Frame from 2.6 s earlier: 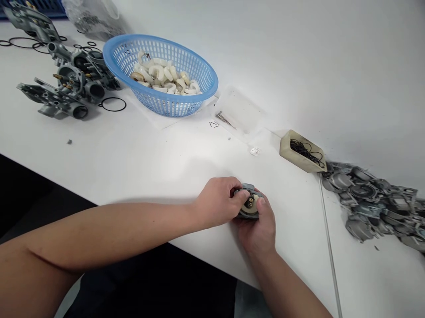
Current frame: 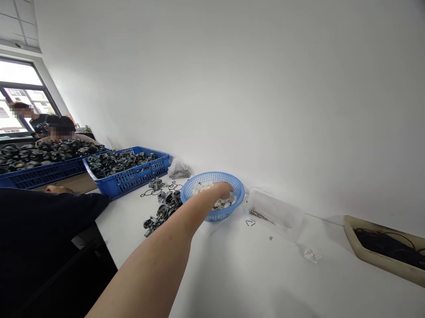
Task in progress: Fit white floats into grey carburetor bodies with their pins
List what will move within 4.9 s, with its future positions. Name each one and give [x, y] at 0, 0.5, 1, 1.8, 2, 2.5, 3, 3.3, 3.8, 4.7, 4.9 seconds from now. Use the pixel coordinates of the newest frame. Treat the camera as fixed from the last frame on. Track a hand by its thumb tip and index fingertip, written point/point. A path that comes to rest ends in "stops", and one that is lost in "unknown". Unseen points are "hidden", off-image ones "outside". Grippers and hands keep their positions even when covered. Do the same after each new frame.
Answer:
white horseshoe float: hidden hidden [282, 256] outside outside outside outside outside outside outside outside

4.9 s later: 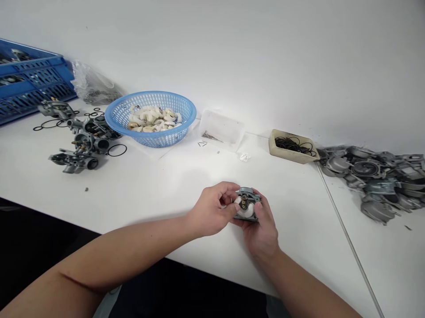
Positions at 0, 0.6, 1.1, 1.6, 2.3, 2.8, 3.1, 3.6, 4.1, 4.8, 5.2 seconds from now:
grey carburetor body: [247, 204] [252, 202] [255, 202] [254, 202] [252, 202] [253, 203] [252, 204] [248, 206] [247, 205] [260, 195] [256, 195]
white horseshoe float: [244, 208] [246, 211] [246, 202] [245, 203] [244, 204] [243, 203] [245, 205] [243, 206] [241, 201] [229, 184] [226, 178]
left hand: [237, 205]/[241, 190] [240, 211]/[250, 204] [231, 202]/[238, 208] [235, 204]/[237, 208] [237, 211]/[242, 197] [237, 211]/[239, 193] [240, 209]/[241, 196] [245, 207]/[240, 199] [239, 201]/[242, 188] [231, 181]/[231, 174] [227, 178]/[227, 170]
right hand: [257, 199]/[252, 190] [264, 196]/[255, 190] [269, 192]/[258, 188] [265, 193]/[256, 189] [264, 194]/[256, 189] [264, 194]/[256, 190] [261, 197]/[253, 190] [245, 214]/[249, 191] [242, 205]/[248, 191] [262, 187]/[260, 184] [256, 184]/[257, 181]

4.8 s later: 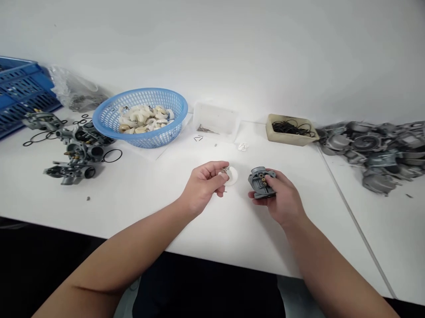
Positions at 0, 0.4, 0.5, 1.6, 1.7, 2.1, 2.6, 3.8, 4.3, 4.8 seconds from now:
white horseshoe float: [229, 176] [225, 170] [227, 171] [244, 192] [246, 193] [248, 201] [248, 209] [249, 213] [248, 222] [250, 226]
left hand: [230, 173]/[230, 165] [226, 170]/[225, 162] [228, 171]/[227, 163] [242, 194]/[243, 179] [244, 199]/[247, 185] [244, 196]/[248, 198] [243, 210]/[244, 208] [231, 203]/[240, 205] [234, 210]/[239, 210] [236, 213]/[242, 213]
right hand: [262, 174]/[261, 171] [257, 172]/[258, 169] [256, 174]/[259, 169] [249, 202]/[249, 189] [245, 204]/[243, 195] [248, 206]/[246, 206] [244, 211]/[245, 211] [245, 213]/[247, 209] [245, 218]/[247, 215] [246, 226]/[247, 221]

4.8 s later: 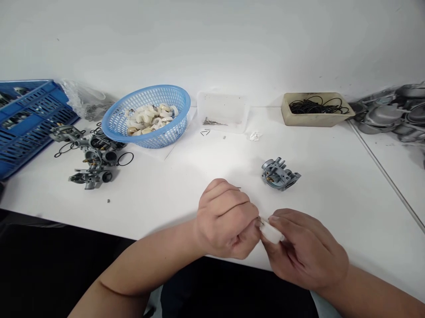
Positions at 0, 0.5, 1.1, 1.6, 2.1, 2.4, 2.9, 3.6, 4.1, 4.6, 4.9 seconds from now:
grey carburetor body: [279, 174] [279, 174] [279, 174] [279, 174] [276, 173] [273, 173] [278, 172] [263, 179] [264, 183] [263, 179] [259, 180]
white horseshoe float: [270, 231] [272, 233] [273, 218] [267, 197] [255, 184] [254, 181] [253, 181] [256, 186] [245, 173] [252, 182] [253, 184]
left hand: [251, 215]/[258, 216] [253, 218]/[262, 218] [262, 211]/[280, 206] [270, 207]/[265, 202] [252, 184]/[255, 185] [252, 181]/[254, 182] [250, 178]/[251, 175] [253, 183]/[250, 180] [240, 172]/[236, 166] [248, 180]/[244, 173] [252, 183]/[247, 175]
right hand: [265, 229]/[266, 224] [268, 231]/[269, 226] [260, 219]/[269, 229] [262, 206]/[266, 206] [274, 176]/[282, 156] [268, 182]/[274, 159] [276, 170]/[282, 157] [277, 168]/[258, 170] [278, 167]/[253, 173] [265, 180]/[258, 170] [259, 188]/[254, 171]

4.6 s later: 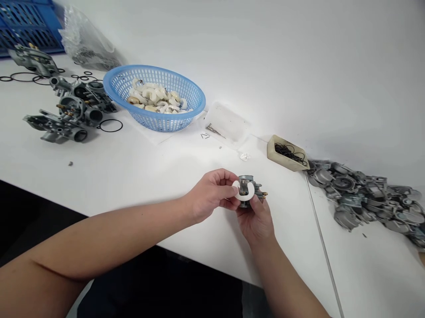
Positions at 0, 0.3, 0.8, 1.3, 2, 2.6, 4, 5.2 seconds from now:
grey carburetor body: [250, 192] [247, 191] [249, 197] [251, 194] [246, 195] stops
white horseshoe float: [244, 191] [245, 192] [236, 170] [246, 195] [245, 201] stops
left hand: [242, 188]/[238, 182] [246, 191]/[241, 184] [235, 171]/[230, 164] [249, 194]/[245, 185] [242, 197]/[240, 192] [236, 196]/[238, 192] [241, 211]/[243, 193] [241, 207]/[244, 189]
right hand: [252, 192]/[247, 183] [247, 197]/[243, 183] [233, 207]/[254, 189] [233, 197]/[256, 191] [228, 198]/[252, 193] [234, 203]/[248, 193] [253, 199]/[252, 192] [255, 193]/[252, 194]

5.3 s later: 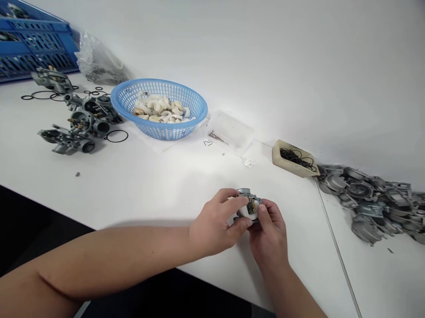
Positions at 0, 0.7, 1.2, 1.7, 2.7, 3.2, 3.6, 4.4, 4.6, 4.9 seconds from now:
grey carburetor body: [249, 206] [250, 207] [253, 207] [253, 207] [263, 205] [266, 210] [264, 207] [260, 208] stops
white horseshoe float: [249, 210] [250, 210] [253, 209] [253, 209] [267, 207] [272, 213] [270, 210] [263, 209] stops
left hand: [246, 218]/[249, 202] [245, 218]/[250, 198] [241, 217]/[252, 200] [242, 217]/[250, 198] [220, 199]/[225, 202] [220, 210]/[223, 212] [221, 215]/[223, 213] [188, 279]/[208, 263] [184, 286]/[202, 275] [183, 287]/[202, 281]
right hand: [261, 204]/[258, 204] [250, 219]/[257, 203] [252, 216]/[259, 203] [252, 216]/[259, 203] [270, 215]/[274, 202] [276, 223]/[278, 204] [272, 219]/[277, 203] [266, 217]/[270, 204] stops

